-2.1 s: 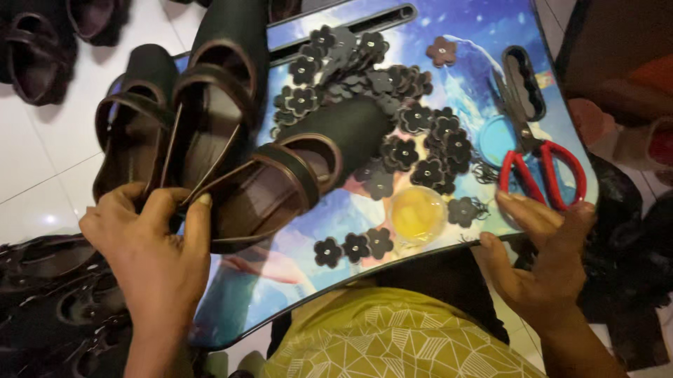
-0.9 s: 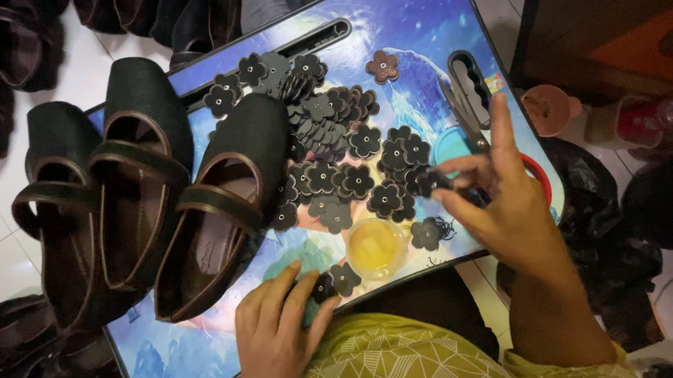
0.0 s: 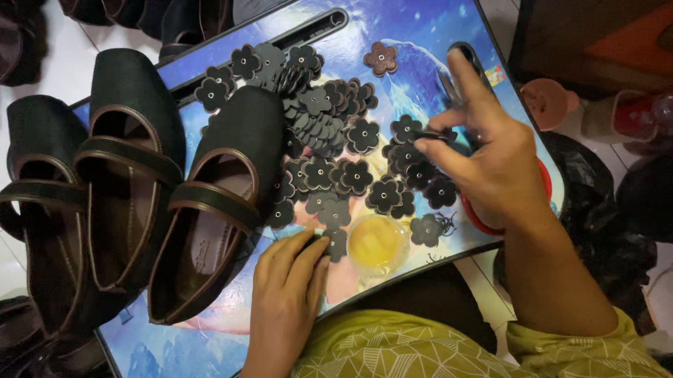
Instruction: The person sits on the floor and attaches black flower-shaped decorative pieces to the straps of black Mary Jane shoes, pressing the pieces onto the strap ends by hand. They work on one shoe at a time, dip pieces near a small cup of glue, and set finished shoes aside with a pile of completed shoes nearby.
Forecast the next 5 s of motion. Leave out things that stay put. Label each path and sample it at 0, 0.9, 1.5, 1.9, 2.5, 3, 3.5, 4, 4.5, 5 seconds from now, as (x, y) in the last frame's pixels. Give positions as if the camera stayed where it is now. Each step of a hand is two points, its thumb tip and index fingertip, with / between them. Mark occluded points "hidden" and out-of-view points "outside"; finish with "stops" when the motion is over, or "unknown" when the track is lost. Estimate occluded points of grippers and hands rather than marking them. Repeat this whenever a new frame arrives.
small stack of black flower pieces: hidden (283, 264) (291, 272) (289, 270) (288, 274) (288, 273) (289, 273) (287, 275) (294, 289) (285, 284)
black flower piece: hidden hidden hidden hidden hidden (399, 199) (399, 199) (399, 199) (389, 244) hidden
left hand: (324, 262)/(319, 240) (271, 270)/(265, 260) (282, 279)/(277, 268) (279, 279)/(274, 268) (278, 279)/(272, 267) (277, 280)/(271, 267) (277, 280)/(271, 267) (277, 279)/(271, 267) (281, 299)/(278, 285) (283, 292)/(266, 267)
right hand: (428, 148)/(463, 59) (429, 170)/(449, 71) (445, 156)/(482, 55) (447, 156)/(488, 52) (389, 212)/(378, 125) (448, 133)/(500, 34) (415, 175)/(411, 105) (409, 201)/(403, 127) (416, 244)/(437, 122) (401, 181)/(421, 94)

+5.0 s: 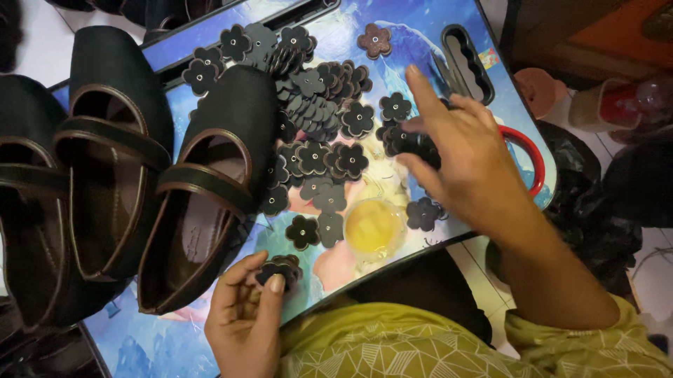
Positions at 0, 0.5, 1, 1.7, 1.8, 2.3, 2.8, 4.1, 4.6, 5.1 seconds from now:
small stack of black flower pieces: (280, 272) (281, 268) (278, 268) (277, 268) (278, 268) (283, 271) (246, 296) (320, 243) stops
black flower piece: hidden (392, 152) (394, 154) (416, 110) (401, 119) (377, 211) hidden hidden hidden hidden
left hand: (278, 280)/(261, 255) (282, 274)/(266, 250) (277, 272)/(262, 247) (274, 275)/(263, 247) (280, 277)/(268, 248) (282, 285)/(276, 251) (253, 296)/(242, 272) (335, 244)/(315, 207) (320, 264)/(300, 231) (318, 268)/(310, 259)
right hand: (398, 162)/(419, 68) (405, 159)/(420, 69) (392, 172)/(384, 85) (407, 130)/(438, 13) (397, 134)/(413, 21) (391, 231)/(404, 88) (358, 268)/(342, 145) (378, 266)/(393, 161) (365, 258)/(370, 207) (370, 269)/(378, 221)

